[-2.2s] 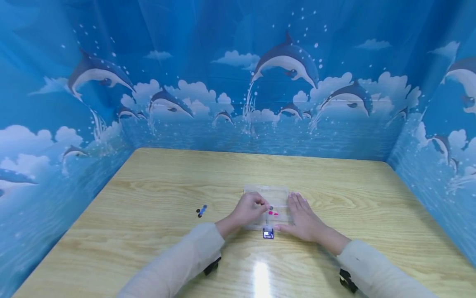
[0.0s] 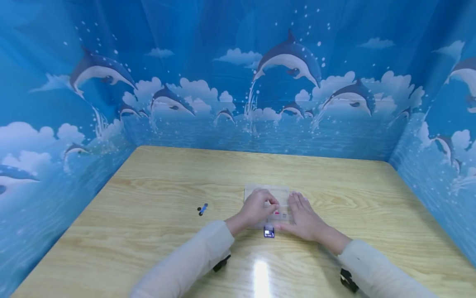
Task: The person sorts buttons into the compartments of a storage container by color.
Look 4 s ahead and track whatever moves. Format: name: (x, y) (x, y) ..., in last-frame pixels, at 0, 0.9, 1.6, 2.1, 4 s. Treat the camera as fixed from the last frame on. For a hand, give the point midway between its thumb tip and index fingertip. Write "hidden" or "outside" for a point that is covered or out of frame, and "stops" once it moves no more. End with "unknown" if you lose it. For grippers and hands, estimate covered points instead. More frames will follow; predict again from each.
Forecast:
left hand: (278, 208) (259, 207) (246, 200) (236, 199) (206, 202)

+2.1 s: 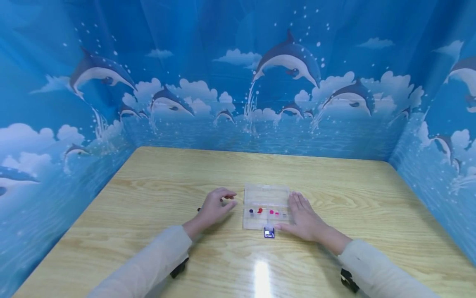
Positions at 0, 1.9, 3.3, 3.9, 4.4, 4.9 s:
left hand: (236, 200) (206, 203) (205, 207) (206, 204) (206, 201) (209, 200)

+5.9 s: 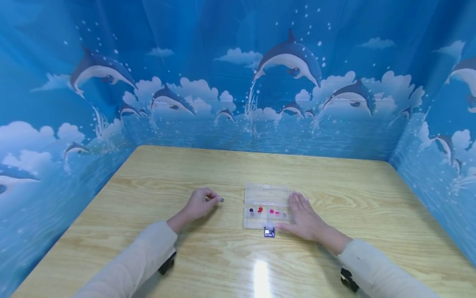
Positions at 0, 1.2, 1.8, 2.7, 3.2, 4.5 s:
gray button: (222, 199) (234, 201) (241, 201) (259, 201) (265, 202) (284, 208)
left hand: (218, 200) (231, 201) (238, 201) (257, 201) (262, 203) (281, 210)

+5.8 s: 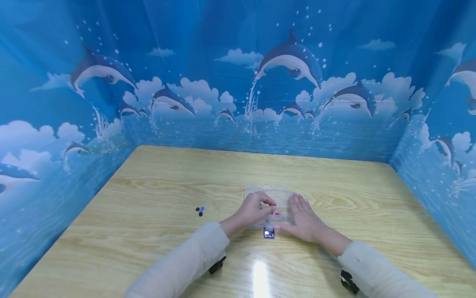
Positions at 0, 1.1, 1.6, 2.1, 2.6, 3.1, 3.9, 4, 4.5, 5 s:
left hand: (275, 208) (253, 203) (241, 202) (231, 201) (224, 200) (216, 200) (204, 201) (203, 201) (198, 204) (196, 208)

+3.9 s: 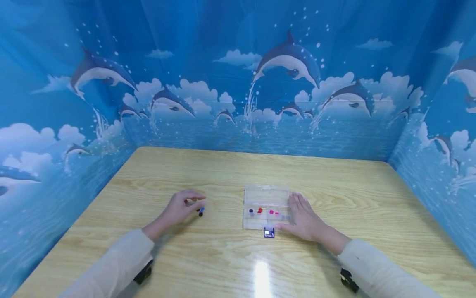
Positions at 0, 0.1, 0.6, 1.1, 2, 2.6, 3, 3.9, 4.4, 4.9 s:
dark brown button: (198, 210) (198, 210) (198, 210) (198, 210) (198, 209) (198, 208) (199, 206) (203, 199) (210, 197) (215, 196)
left hand: (204, 201) (203, 201) (198, 204) (196, 208) (197, 210) (196, 211) (195, 208) (200, 201) (207, 198) (211, 197)

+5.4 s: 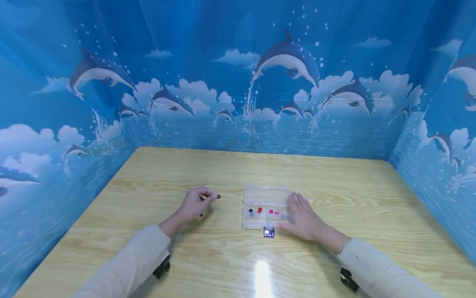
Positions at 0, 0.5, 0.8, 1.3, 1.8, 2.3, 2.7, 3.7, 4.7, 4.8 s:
dark brown button: (219, 196) (223, 197) (225, 199) (231, 202) (237, 206) (243, 209) (250, 212) (256, 214) (255, 222) (255, 222)
left hand: (214, 198) (218, 199) (222, 201) (228, 204) (234, 207) (240, 210) (247, 213) (253, 216) stops

